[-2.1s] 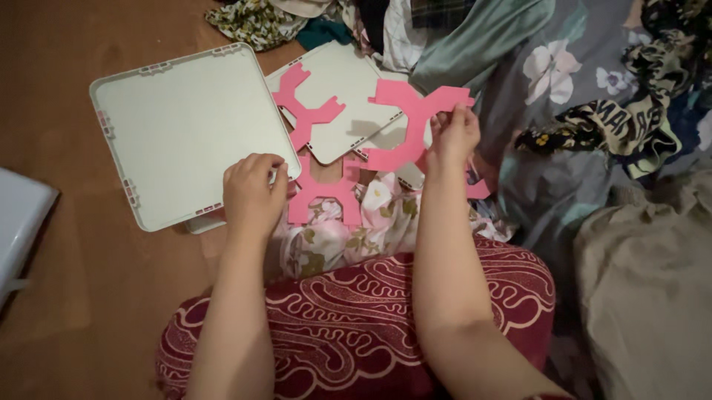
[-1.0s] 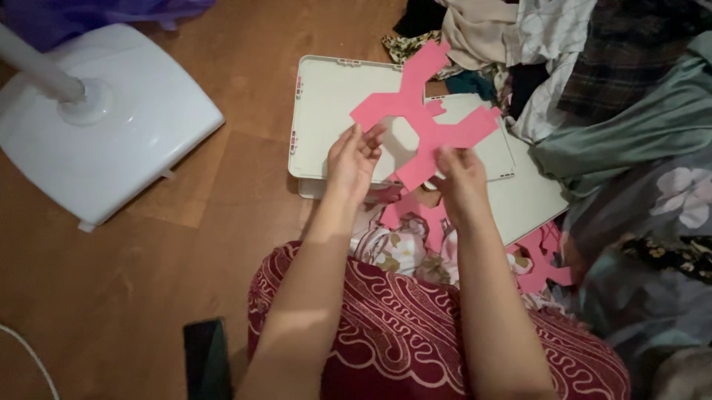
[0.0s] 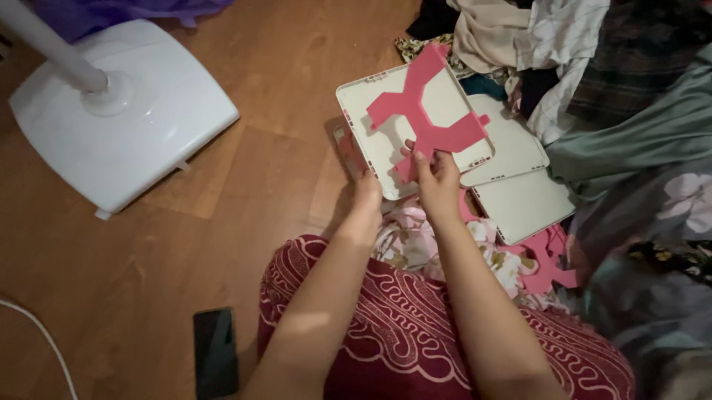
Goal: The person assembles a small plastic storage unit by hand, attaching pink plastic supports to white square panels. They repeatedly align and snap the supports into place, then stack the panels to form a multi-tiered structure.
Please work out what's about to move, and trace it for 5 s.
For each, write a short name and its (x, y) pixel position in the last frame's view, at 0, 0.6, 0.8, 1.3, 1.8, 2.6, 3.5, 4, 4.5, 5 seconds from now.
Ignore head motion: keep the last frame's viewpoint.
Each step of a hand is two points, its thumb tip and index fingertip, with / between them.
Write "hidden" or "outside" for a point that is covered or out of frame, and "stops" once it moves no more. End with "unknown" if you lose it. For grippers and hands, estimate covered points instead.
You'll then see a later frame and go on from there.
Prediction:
white plastic shelf unit: (412, 131) (423, 140) (423, 140) (422, 138) (426, 138) (426, 138) (409, 122) (413, 122) (408, 119) (406, 124)
pink X-shaped plastic support: (421, 118) (403, 131) (400, 132) (389, 137) (378, 139) (377, 147) (356, 96) stops
pink X-shaped plastic support: (464, 204) (464, 204) (464, 204) (464, 204) (464, 204) (464, 204) (464, 204) (464, 204) (495, 215) (536, 166)
left hand: (371, 168)/(372, 175) (349, 163)/(356, 161) (345, 165)/(350, 159) (342, 164)/(349, 153) (340, 110)/(329, 100) (378, 121)/(363, 106) (364, 159)/(353, 144) (409, 185)/(412, 170) (392, 179)/(387, 165) (388, 172)/(384, 166)
right hand: (419, 153)/(418, 139) (405, 165)/(407, 152) (404, 165)/(406, 150) (393, 169)/(396, 159) (389, 175)/(392, 174) (385, 191)/(399, 169) (415, 202)/(409, 189) (459, 221)/(464, 213) (464, 229)/(474, 221) (494, 183)/(517, 159)

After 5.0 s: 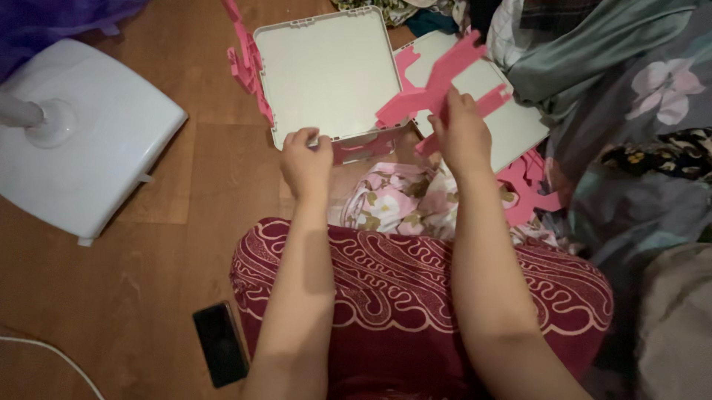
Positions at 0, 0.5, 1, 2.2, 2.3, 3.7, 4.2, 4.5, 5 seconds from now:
pink X-shaped plastic support: (438, 93) (418, 91) (402, 106) (354, 97) (354, 99) (361, 104) (364, 105) (359, 99) (357, 98)
left hand: (322, 136)/(317, 131) (368, 137)/(362, 122) (368, 140)/(370, 128) (326, 118)/(325, 107) (327, 119)/(326, 108) (353, 118)/(338, 127) (355, 120)/(339, 133) (355, 120)/(344, 121) (351, 119)/(341, 118)
right hand: (431, 121)/(448, 90) (410, 116)/(432, 84) (398, 105)/(387, 113) (405, 112)/(401, 97) (404, 111)/(402, 97) (404, 114)/(405, 102) (430, 67)/(405, 91) (419, 80)/(400, 95) (409, 85)/(400, 99)

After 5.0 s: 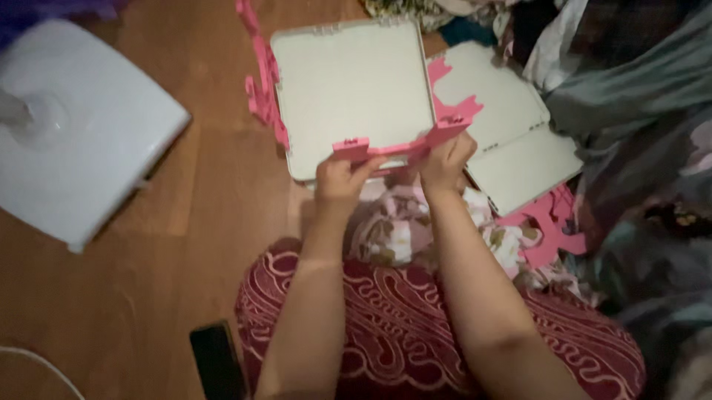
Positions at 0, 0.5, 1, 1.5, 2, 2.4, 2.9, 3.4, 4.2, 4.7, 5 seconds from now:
white plastic shelf unit: (353, 98) (351, 91) (331, 85) (320, 87) (318, 99) (327, 103) (326, 105) (325, 103) (354, 97) (347, 93) (347, 93)
pink X-shaped plastic support: (395, 148) (395, 146) (310, 136) (291, 135) (288, 25) stops
pink X-shaped plastic support: (445, 98) (445, 98) (445, 98) (445, 98) (445, 98) (446, 109) (436, 111) (453, 125) (493, 89) (439, 96) (410, 116)
left hand: (379, 157)/(368, 153) (386, 167)/(334, 149) (334, 153)/(302, 138) (352, 156)/(317, 157) (312, 170)/(264, 195) (409, 166)/(394, 131) (396, 152)/(382, 149) (399, 155)/(377, 151) (388, 171)/(378, 160) (407, 159)/(403, 145) (359, 150)/(348, 144)
right hand: (444, 121)/(431, 133) (467, 123)/(453, 125) (374, 169)/(373, 160) (462, 158)/(453, 157) (459, 161)/(457, 155) (467, 153)/(472, 148) (446, 140)/(465, 133) (476, 138)/(478, 138) (503, 139)/(507, 124) (411, 162)/(402, 145) (453, 160)/(449, 152)

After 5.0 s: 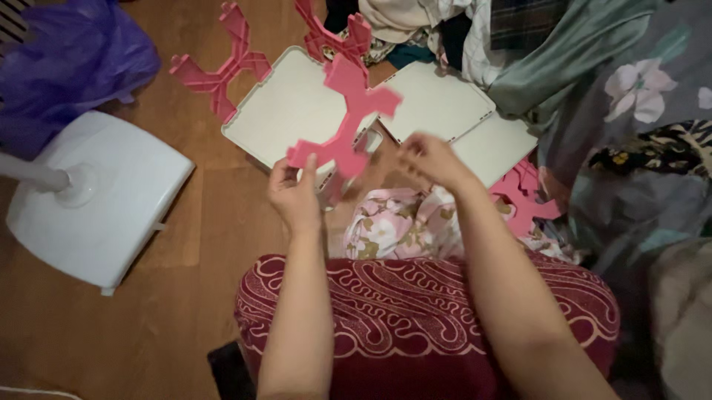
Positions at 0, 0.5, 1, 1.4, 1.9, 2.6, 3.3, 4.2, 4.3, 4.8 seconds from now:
pink X-shaped plastic support: (349, 124) (335, 131) (336, 138) (334, 138) (333, 141) (336, 144) stops
left hand: (314, 159)/(305, 156) (308, 162)/(297, 158) (307, 160)/(299, 156) (307, 161)/(299, 155) (305, 162)/(296, 156) (312, 165)/(303, 163) (340, 158)/(336, 157) stops
right hand: (403, 157)/(400, 151) (383, 140)/(379, 104) (383, 148)/(372, 113) (380, 147)/(368, 119) (376, 146)/(367, 124) (374, 84)/(351, 107) (373, 96)/(359, 108) (372, 101)/(367, 96) (374, 95)/(361, 105) (428, 146)/(426, 147)

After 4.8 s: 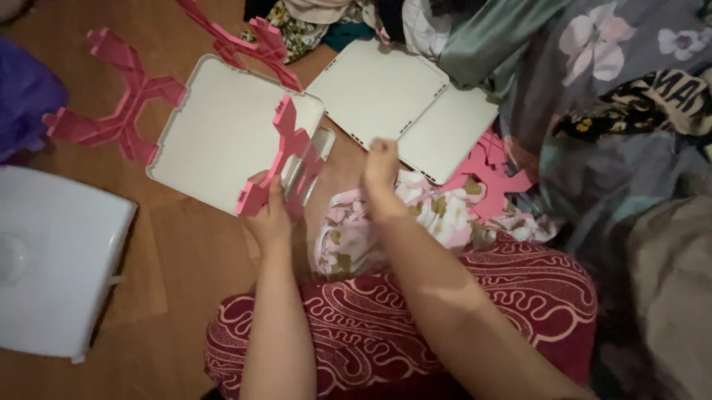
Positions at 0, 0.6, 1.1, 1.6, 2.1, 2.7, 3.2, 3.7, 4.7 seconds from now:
white plastic shelf unit: (234, 138) (235, 143) (235, 146) (232, 146) (239, 142) (243, 142) (249, 145) (248, 146) (245, 139)
white square plastic panel: (378, 94) (377, 99) (383, 98) (396, 100) (413, 92) (430, 65) (432, 78) (422, 91) (418, 99)
left hand: (277, 178)/(271, 176) (275, 179)/(272, 177) (275, 178)/(272, 176) (279, 180)/(262, 174) (232, 201)/(210, 202) (247, 203)/(246, 192) (251, 200)/(256, 193) (243, 203)/(246, 192) (255, 191)/(257, 181)
right hand: (378, 139)/(376, 140) (380, 149)/(377, 154) (388, 140)/(392, 142) (423, 128)/(427, 126) (446, 132)/(445, 132) (482, 117)/(481, 112) (485, 117)/(482, 113) (493, 117)/(485, 113) (484, 117)/(481, 113)

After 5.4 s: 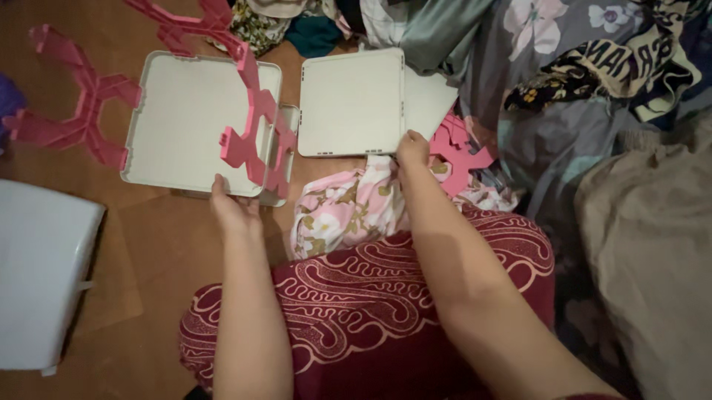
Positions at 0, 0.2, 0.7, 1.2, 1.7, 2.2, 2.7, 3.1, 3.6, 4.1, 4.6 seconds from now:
white plastic shelf unit: (202, 124) (205, 125) (197, 130) (199, 124) (202, 124) (222, 133) (233, 128) (239, 130) (234, 130) (229, 136) (246, 128)
white square plastic panel: (353, 103) (335, 110) stops
white square plastic panel: (427, 102) (427, 102) (420, 109) (428, 84) (458, 81) (401, 16) outside outside outside outside outside
left hand: (216, 178)/(225, 171) (219, 178)/(228, 171) (223, 179)/(229, 172) (236, 177)/(227, 174) (255, 177)/(248, 171) (273, 173)/(281, 178) (253, 176)/(253, 179) (265, 174)/(281, 172) (288, 165)/(308, 176) (176, 191)/(130, 223) (218, 187)/(198, 190)
right hand: (406, 135)/(410, 131) (420, 150)/(430, 148) (412, 155)/(427, 157) (430, 97)/(432, 105) (533, 64)/(540, 54) (505, 57)/(490, 42) (452, 74)/(439, 63) (427, 67)/(392, 75) (414, 72)/(371, 80) (406, 79)/(359, 91) (405, 70)/(359, 80)

